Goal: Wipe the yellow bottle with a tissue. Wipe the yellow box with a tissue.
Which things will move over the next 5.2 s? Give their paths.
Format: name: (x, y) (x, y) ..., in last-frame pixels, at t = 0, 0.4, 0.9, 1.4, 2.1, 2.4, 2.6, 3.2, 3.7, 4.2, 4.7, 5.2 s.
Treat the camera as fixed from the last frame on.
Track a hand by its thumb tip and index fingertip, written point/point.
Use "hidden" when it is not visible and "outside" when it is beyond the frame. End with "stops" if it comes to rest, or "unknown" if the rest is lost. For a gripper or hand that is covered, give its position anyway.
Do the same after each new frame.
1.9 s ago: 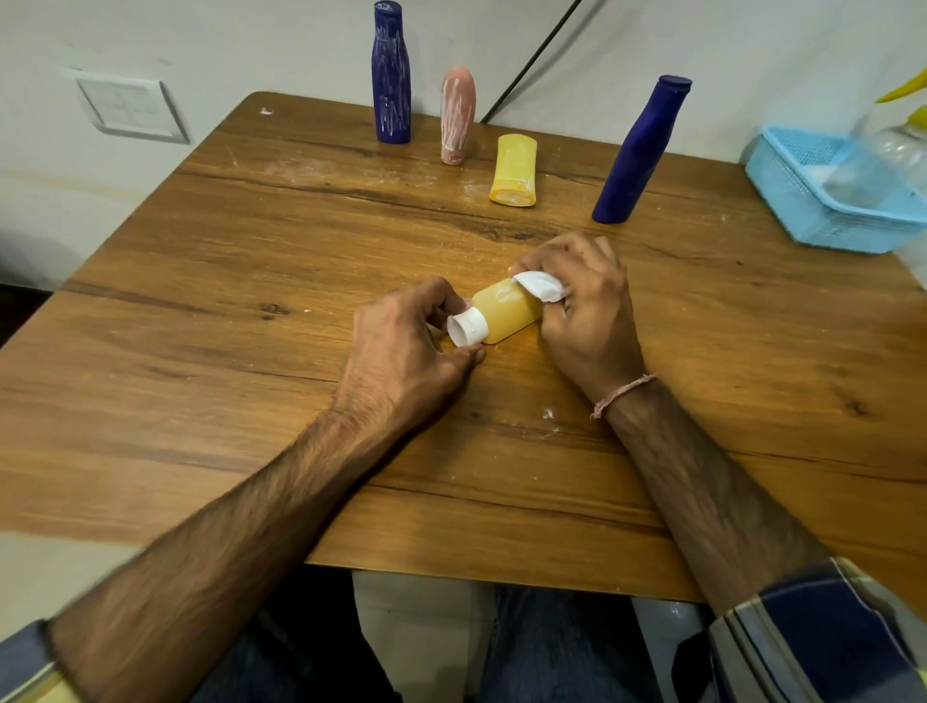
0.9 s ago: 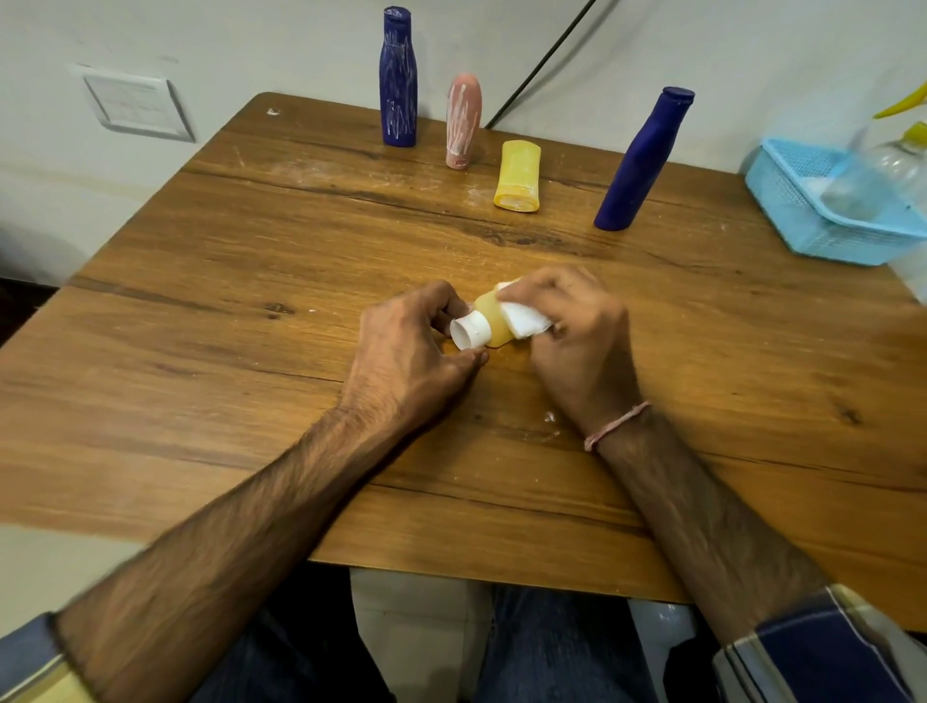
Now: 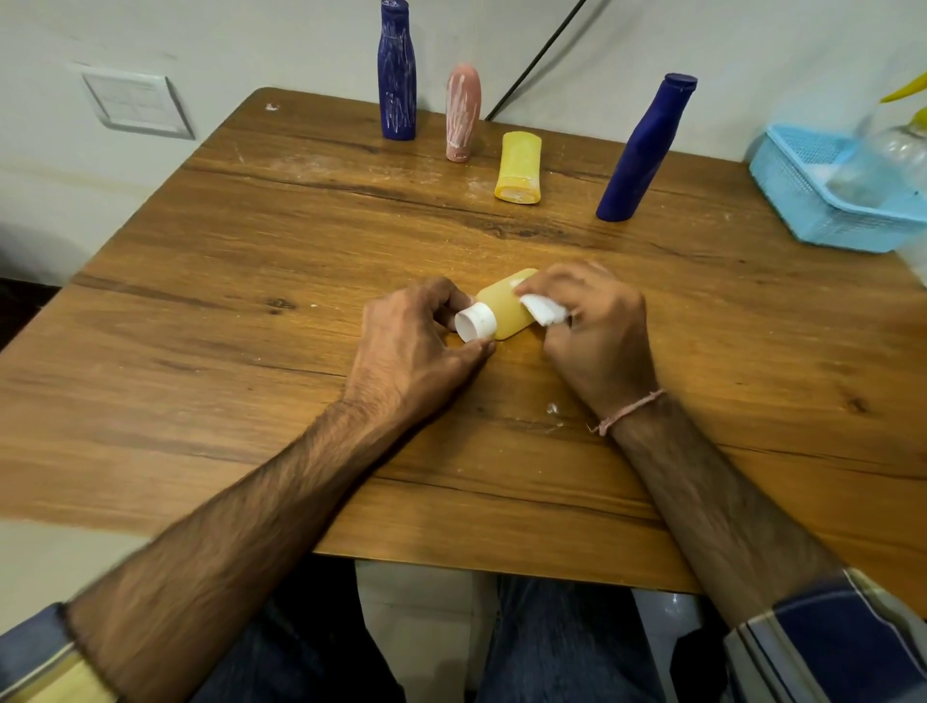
rounded yellow bottle with white cap: (503, 306) (509, 305) (501, 304) (506, 250) (628, 200) stops
flat box-shaped yellow bottle: (519, 167) (519, 167) (519, 167) (519, 167) (519, 167) (519, 167) (519, 167) (519, 167) (443, 262) (463, 289) (481, 306) (476, 299)
folded white tissue: (543, 307) (561, 294) (544, 298) (602, 259) (680, 242) (681, 244) (679, 250) (678, 250) (565, 291) (537, 316) (559, 316) (518, 352)
left hand: (489, 337)/(467, 306) (492, 335)/(469, 308) (493, 334)/(467, 311) (475, 280)/(460, 269) (624, 248)/(594, 226) (625, 250)/(589, 228) (602, 261)/(577, 213) (531, 205)/(470, 161) (416, 307)/(380, 228) (408, 291)/(430, 230) (419, 304)/(443, 245) (424, 306)/(443, 246)
right hand: (556, 305)/(524, 282) (573, 296)/(542, 268) (562, 299)/(531, 267) (592, 257)/(595, 228) (685, 235)/(689, 221) (683, 236)/(689, 221) (682, 238)/(691, 223) (673, 237)/(680, 219) (545, 282)/(550, 253) (536, 323)/(509, 300) (559, 315)/(532, 296) (539, 329)/(506, 315)

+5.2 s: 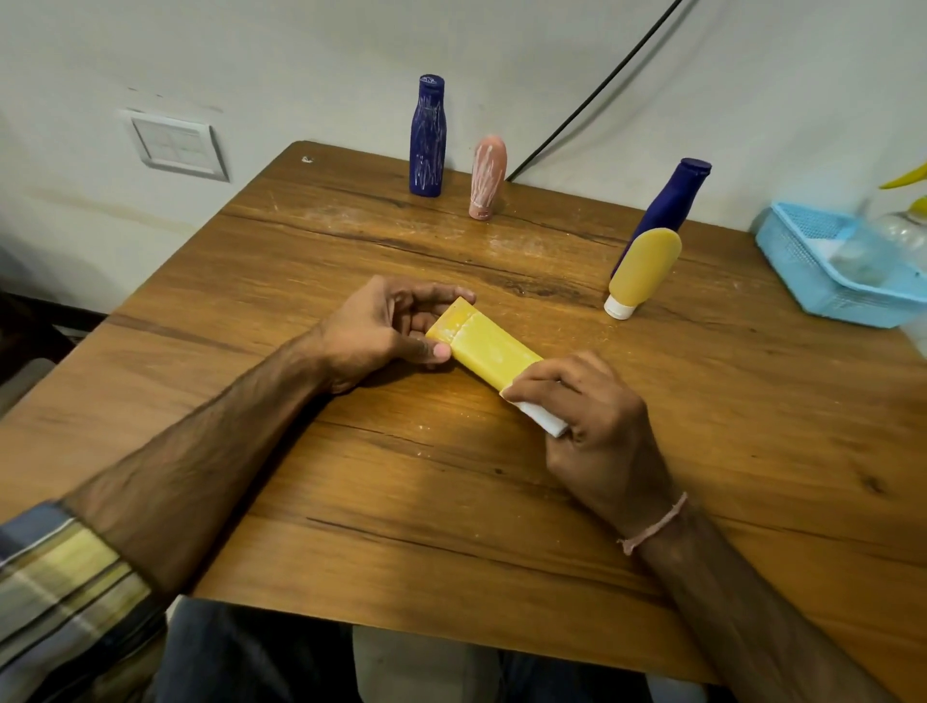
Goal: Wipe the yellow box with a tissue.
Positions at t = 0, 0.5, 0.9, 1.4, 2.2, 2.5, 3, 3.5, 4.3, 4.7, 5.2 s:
flat box-shaped yellow bottle: (497, 357) (525, 361) (523, 347) (522, 360) (540, 363) (533, 358) (536, 357) (530, 358) (517, 350) (509, 325) (508, 313)
folded white tissue: (539, 415) (554, 378) (510, 392) (548, 388) (482, 366) (495, 405) (499, 394) (573, 375) (518, 379) (541, 324) (529, 298)
left hand: (448, 363)/(469, 305) (485, 387)/(477, 316) (485, 386)/(476, 317) (487, 382)/(476, 317) (483, 388)/(473, 328) (481, 387)/(474, 326) (487, 391)/(478, 330) (487, 389)/(477, 323) (497, 367)/(462, 326) (488, 310)/(451, 346) (473, 347)/(465, 264)
right hand: (561, 393)/(528, 377) (569, 377)/(541, 341) (525, 389)/(493, 364) (554, 390)/(528, 354) (506, 364)/(478, 327) (515, 401)/(487, 368) (522, 383)/(496, 348) (602, 385)/(572, 342) (549, 382)/(522, 338) (565, 338)/(527, 292) (529, 295)/(516, 273)

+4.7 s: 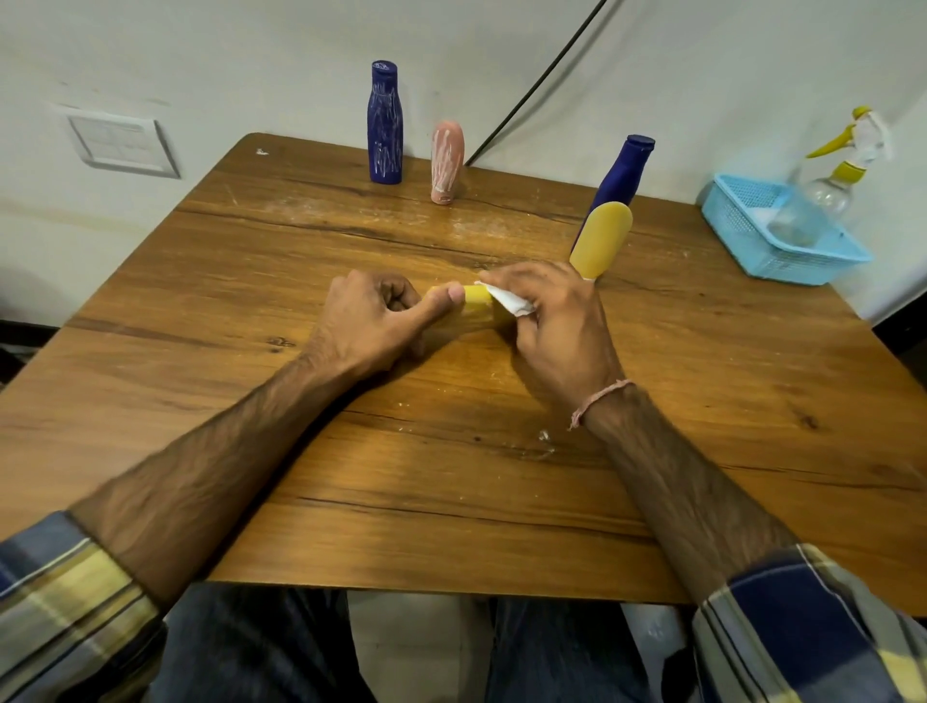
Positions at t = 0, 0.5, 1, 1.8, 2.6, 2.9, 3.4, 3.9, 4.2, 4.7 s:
folded white tissue: (507, 299) (494, 275) (535, 271) (524, 310) (523, 308) (522, 308) (491, 325) (514, 329) (498, 344) (484, 334)
left hand: (455, 287)/(422, 325) (444, 324)/(430, 245) (453, 329)/(434, 280) (458, 335)/(432, 275) (455, 349)/(443, 288) (456, 352)/(442, 289) (460, 347)/(439, 283) stops
right hand: (531, 310)/(492, 269) (494, 272)/(480, 252) (535, 268)/(531, 246) (545, 317)/(515, 278) (546, 313)/(519, 270) (551, 318)/(516, 270) (517, 332)/(486, 286) (525, 338)/(497, 295) (518, 346)/(489, 307) (494, 339)/(467, 303)

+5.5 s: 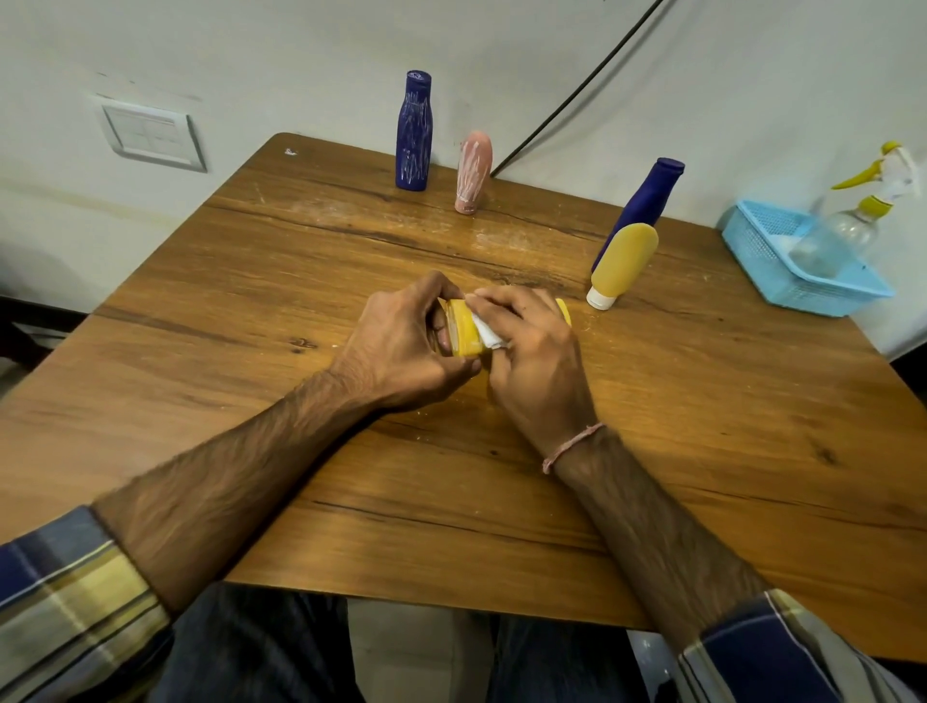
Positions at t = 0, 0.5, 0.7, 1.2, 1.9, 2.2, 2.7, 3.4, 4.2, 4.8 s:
flat box-shaped yellow bottle: (485, 325) (508, 322) (510, 320) (511, 323) (507, 326) (488, 299) (479, 297) (472, 289) (458, 297) (482, 252)
folded white tissue: (487, 332) (487, 373) (485, 366) (486, 376) (545, 355) (546, 341) (504, 260) (524, 280) (481, 276) (594, 345)
left hand: (478, 354)/(459, 299) (478, 349)/(456, 296) (481, 348)/(460, 297) (479, 352)/(456, 299) (484, 354)/(458, 303) (503, 328)/(465, 267) (495, 328)/(474, 254) (495, 319)/(471, 245) (487, 316)/(464, 245) (521, 262)/(471, 204)
right hand: (505, 339)/(476, 298) (513, 366)/(480, 330) (511, 360)/(482, 322) (517, 370)/(484, 331) (572, 367)/(537, 320) (538, 343)/(523, 309) (529, 268)/(496, 222) (543, 289)/(518, 247) (518, 299)/(493, 249) (605, 334)/(599, 316)

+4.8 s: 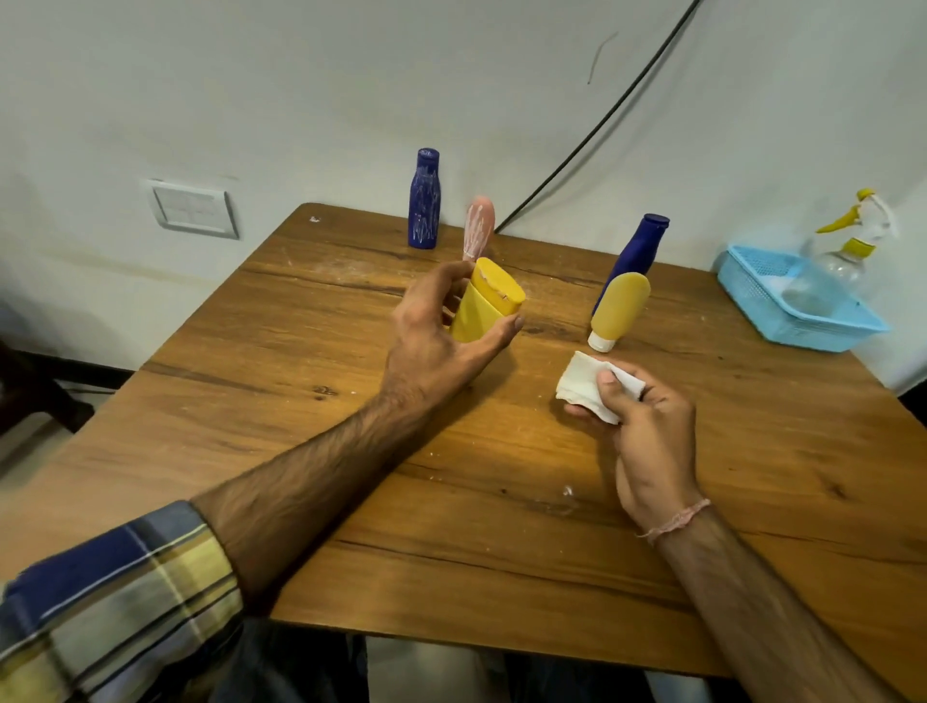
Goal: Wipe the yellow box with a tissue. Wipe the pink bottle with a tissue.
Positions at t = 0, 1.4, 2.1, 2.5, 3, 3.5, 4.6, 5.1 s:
flat box-shaped yellow bottle: (485, 304) (582, 284) stops
pink bottle: (478, 230) (478, 230) (480, 230) (515, 341) (515, 386) (515, 399) (515, 393) (516, 391)
folded white tissue: (594, 386) (616, 399) (616, 396) (614, 394) (575, 429) (567, 400) (572, 383) (566, 437)
left hand: (520, 313)/(474, 263) (496, 276)/(459, 252) (503, 260)/(465, 219) (525, 396)/(515, 294) (506, 442)/(542, 341) (503, 454)/(546, 357) (503, 449)/(540, 355) (509, 453)/(534, 353)
right hand: (604, 375)/(596, 358) (622, 384)/(613, 374) (623, 382)/(614, 373) (596, 386)/(604, 372) (564, 422)/(560, 401) (571, 384)/(556, 363) (564, 371)/(552, 357) (562, 421)/(546, 411)

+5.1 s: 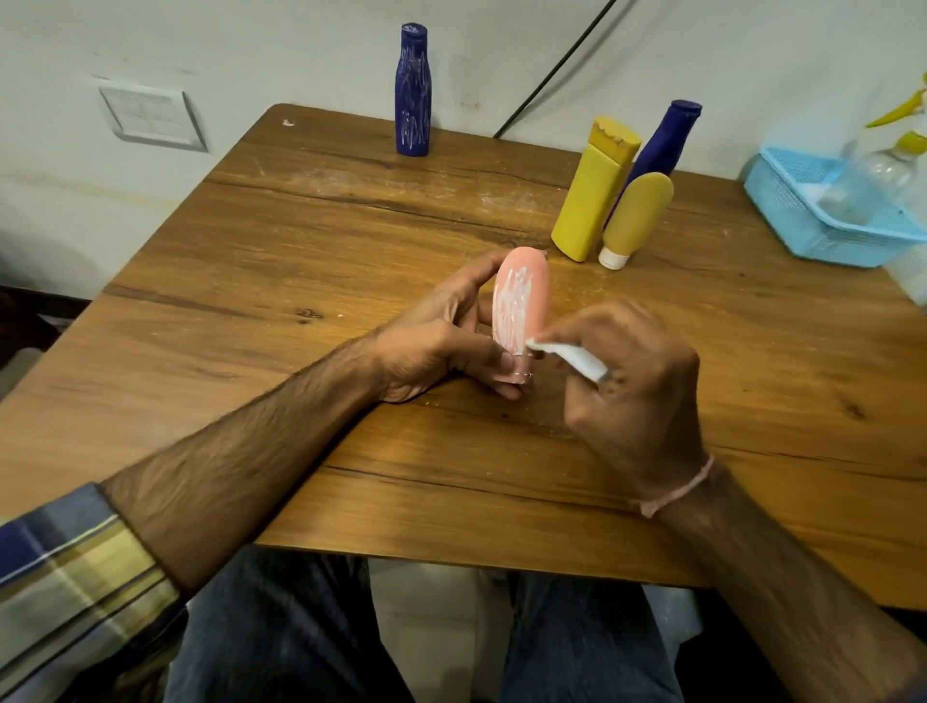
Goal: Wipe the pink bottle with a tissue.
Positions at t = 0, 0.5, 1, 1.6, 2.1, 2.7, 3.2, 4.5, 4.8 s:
folded white tissue: (574, 358) (560, 382) (553, 399) (542, 395) (555, 380) (567, 361) (564, 359) (568, 333) (546, 330)
right hand: (570, 341)/(553, 330) (562, 366)/(537, 349) (559, 378)/(537, 360) (553, 370)/(531, 357) (555, 359)/(540, 335) (548, 343)/(548, 325) (541, 342)/(545, 325) (550, 304)/(546, 291) (527, 315)/(521, 295)

